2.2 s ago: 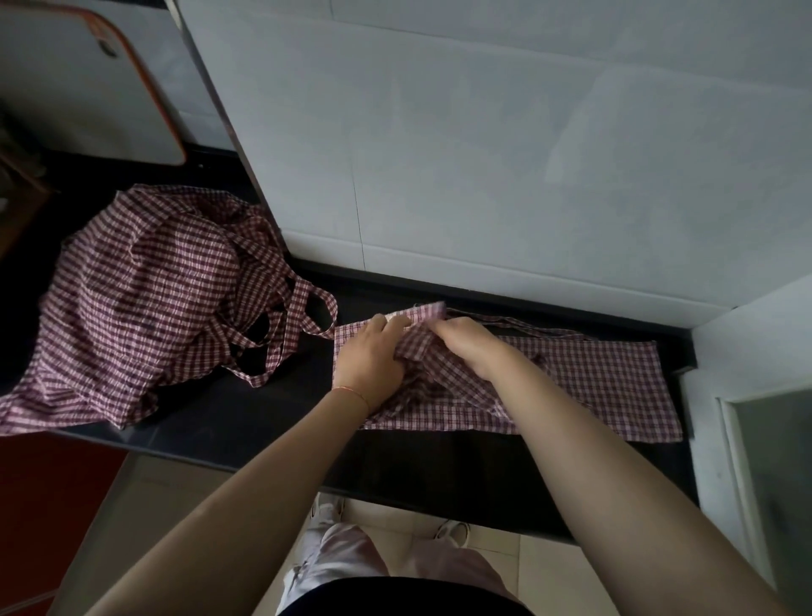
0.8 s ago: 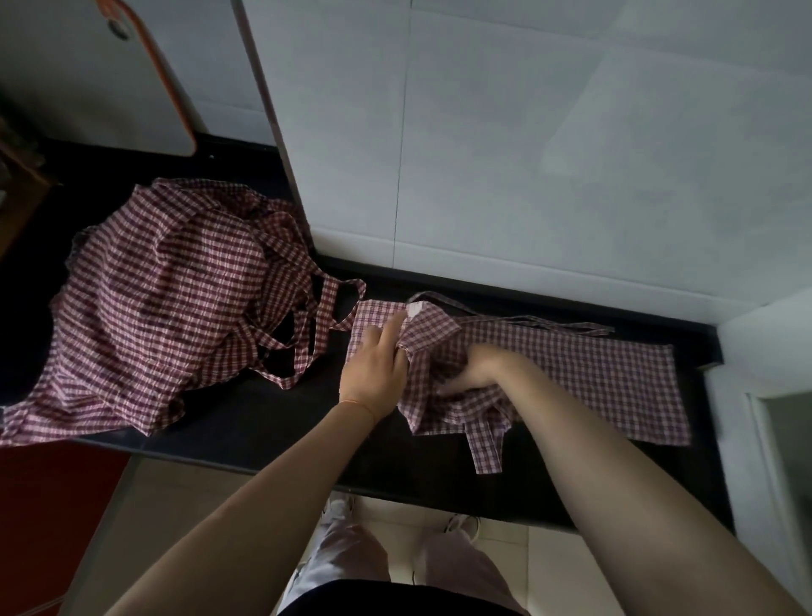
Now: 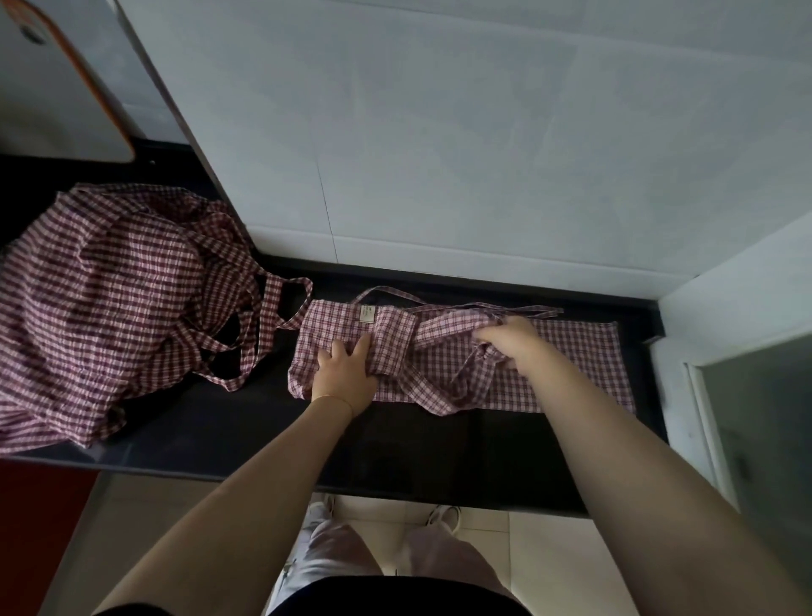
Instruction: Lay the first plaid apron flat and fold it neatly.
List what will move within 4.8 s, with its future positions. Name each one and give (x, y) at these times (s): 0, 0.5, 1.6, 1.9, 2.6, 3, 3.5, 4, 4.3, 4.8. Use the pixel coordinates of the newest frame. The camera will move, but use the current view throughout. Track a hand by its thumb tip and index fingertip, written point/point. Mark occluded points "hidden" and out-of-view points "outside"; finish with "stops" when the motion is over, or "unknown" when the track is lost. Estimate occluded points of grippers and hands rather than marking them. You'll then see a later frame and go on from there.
red plaid apron with ties: (459, 359) (455, 360) (460, 359) (455, 360) (462, 360) (447, 356) (405, 351) (395, 352) (402, 353) (402, 361)
left hand: (374, 375)/(363, 329) (406, 386)/(363, 332) (415, 354)/(386, 325) (526, 373)/(532, 339) (546, 385)/(534, 344) (381, 342)/(353, 335) (334, 315)/(347, 341) (325, 345)/(330, 344) (320, 341)/(324, 328) (407, 355)/(403, 321)
right hand: (475, 335)/(494, 332) (523, 358)/(528, 348) (551, 348)/(545, 316) (605, 358)/(636, 358) (584, 339)/(584, 333) (507, 316)/(502, 315) (340, 334)/(360, 323) (400, 307)/(394, 307) (455, 334)/(462, 303) (463, 339)/(462, 312)

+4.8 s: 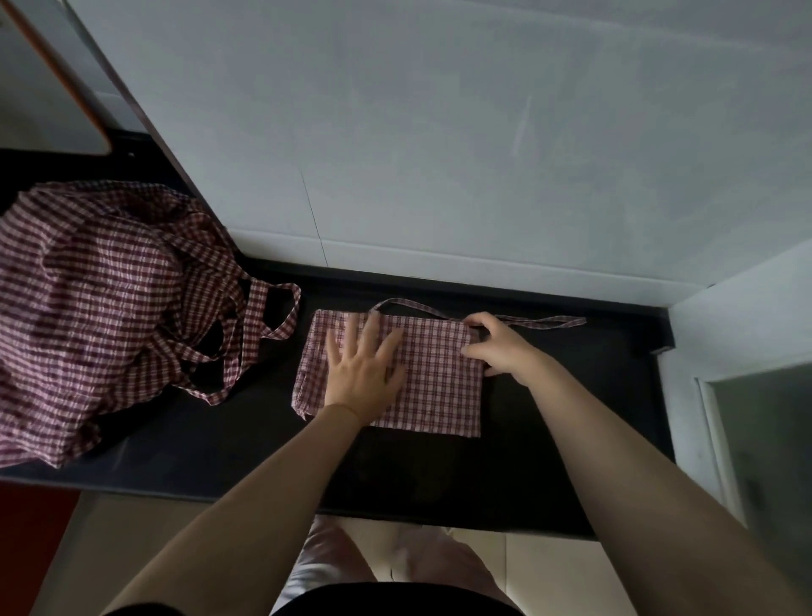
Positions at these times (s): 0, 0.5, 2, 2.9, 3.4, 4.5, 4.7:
red plaid apron with ties: (396, 373) (395, 374) (409, 372) (410, 362) (413, 366) (417, 377) (426, 377)
left hand: (401, 367)/(397, 331) (402, 375)/(377, 330) (371, 382)/(364, 358) (403, 402)/(396, 352) (382, 401)/(367, 363) (432, 427)/(404, 340) (439, 433)/(404, 344)
right hand: (460, 350)/(460, 320) (468, 343)/(471, 321) (429, 352)/(457, 317) (389, 375)/(408, 331) (374, 378)/(396, 348) (416, 369)/(448, 320) (416, 374)/(447, 362)

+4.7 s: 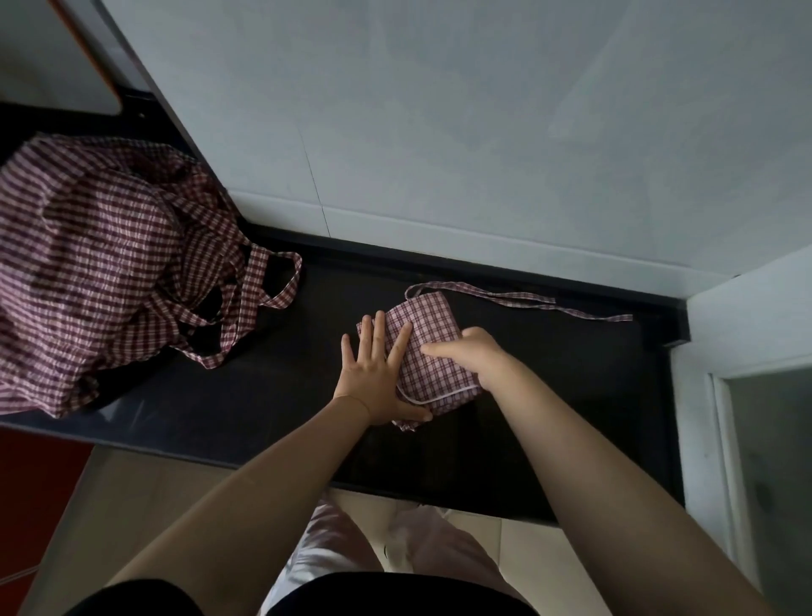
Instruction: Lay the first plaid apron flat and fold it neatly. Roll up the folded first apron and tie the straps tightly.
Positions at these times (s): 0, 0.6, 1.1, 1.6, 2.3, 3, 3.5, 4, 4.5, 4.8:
red plaid apron with ties: (422, 354) (505, 290) (489, 346) (491, 338) (479, 347) (548, 297) (549, 274) (660, 250) (761, 65) (672, 72)
left hand: (432, 412)/(402, 320) (469, 310)/(489, 283) (459, 365)/(465, 358) (457, 333)/(453, 321) (494, 341)/(476, 358) (556, 260)/(546, 261) (606, 223)/(585, 215) (737, 209)/(784, 198) outside outside
right hand: (412, 351)/(447, 342) (505, 307)/(500, 289) (517, 375)/(500, 354) (521, 337)/(524, 330) (501, 355)/(520, 344) (552, 308)/(532, 272) (654, 174)/(632, 203) (774, 115)/(749, 90) outside/(791, 46) outside/(777, 83)

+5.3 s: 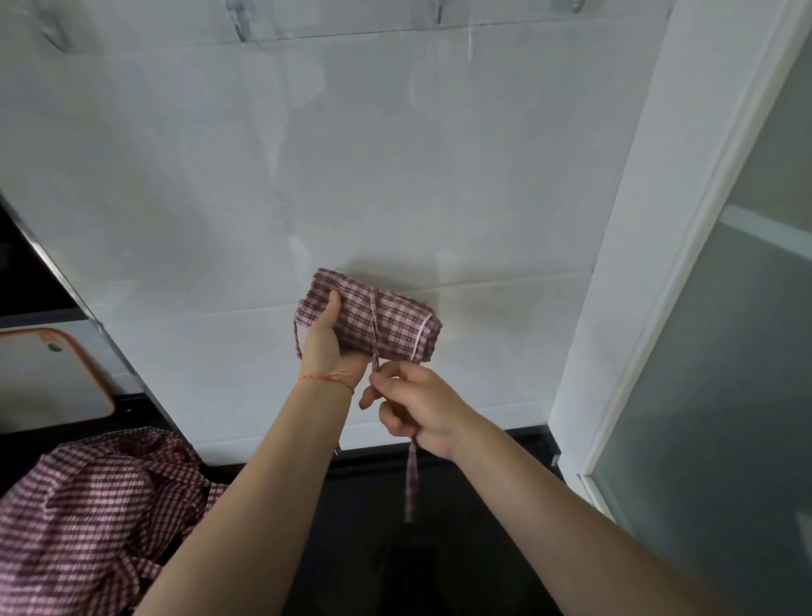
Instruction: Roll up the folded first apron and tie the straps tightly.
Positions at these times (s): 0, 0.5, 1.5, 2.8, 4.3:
red plaid apron with ties: (369, 318) (385, 358) (400, 355) (380, 349) (389, 366)
left hand: (344, 293)/(365, 292) (375, 298)/(403, 304) (403, 376)/(391, 349) (379, 361)/(372, 357) (357, 388)/(366, 356)
right hand: (373, 380)/(377, 386) (393, 340)/(383, 384) (412, 355)/(414, 374) (389, 369)/(381, 393) (439, 360)/(432, 357)

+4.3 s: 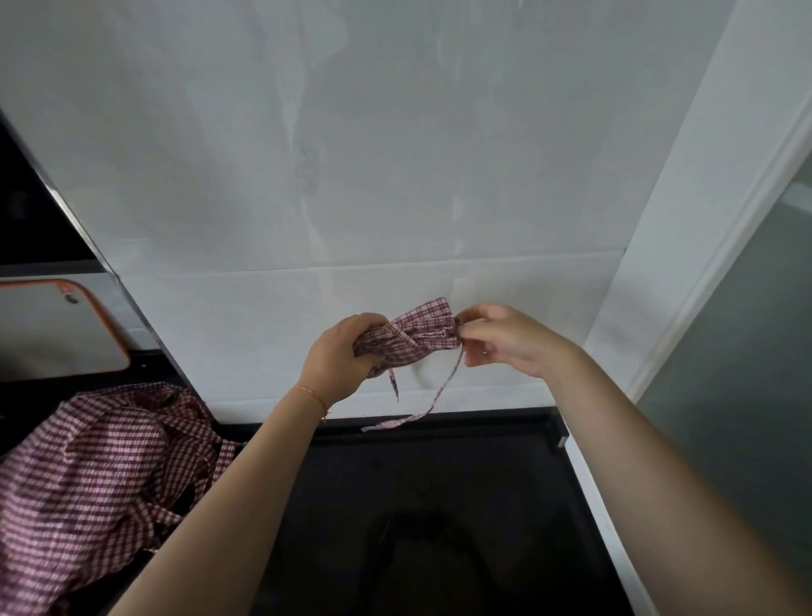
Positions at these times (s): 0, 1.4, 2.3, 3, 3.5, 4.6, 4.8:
red plaid apron with ties: (406, 337) (397, 320) (413, 406) (416, 401) (395, 465) (399, 503) (399, 503)
left hand: (373, 357)/(383, 325) (384, 335)/(404, 330) (405, 401)/(406, 396) (378, 390)/(398, 395) (397, 447)/(390, 458) (410, 500)/(404, 498) (405, 491)/(404, 507)
right hand: (458, 334)/(451, 330) (442, 337)/(439, 349) (426, 322)/(439, 354) (414, 387)/(407, 394) (403, 462)/(411, 484) (395, 480)/(408, 495) (416, 463)/(402, 474)

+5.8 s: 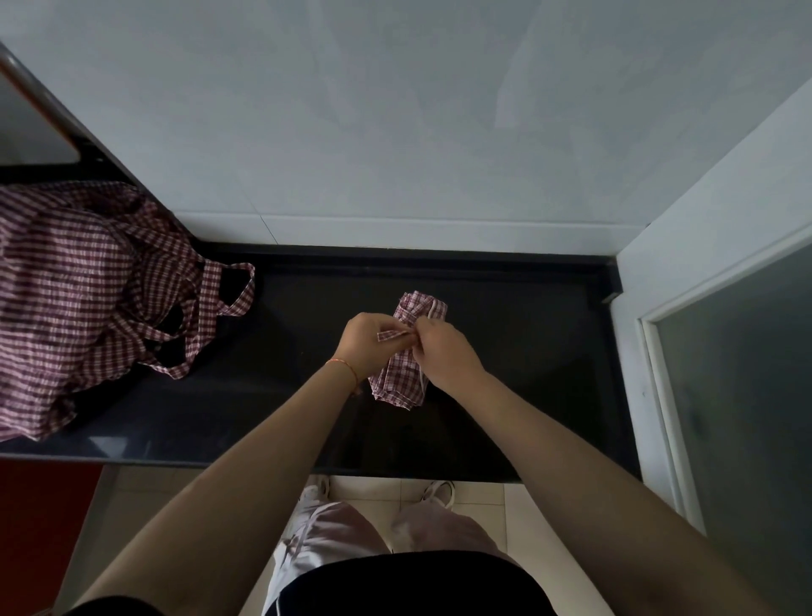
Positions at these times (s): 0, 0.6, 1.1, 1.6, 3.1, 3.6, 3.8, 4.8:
red plaid apron with ties: (407, 349) (407, 351) (408, 355) (408, 356) (410, 360) (405, 366) (404, 363) (410, 359)
left hand: (414, 338)/(414, 337) (407, 341)/(407, 340) (383, 333)/(388, 341) (402, 355)/(398, 367) (415, 364)/(418, 356) (405, 356)/(414, 350) (406, 351)/(402, 348) (398, 337)/(396, 338)
right hand: (411, 341)/(412, 339) (423, 347)/(423, 346) (438, 349)/(437, 347) (426, 353)/(424, 346) (400, 341)/(406, 352) (414, 349)/(401, 341) (419, 345)/(417, 343) (418, 344)/(417, 345)

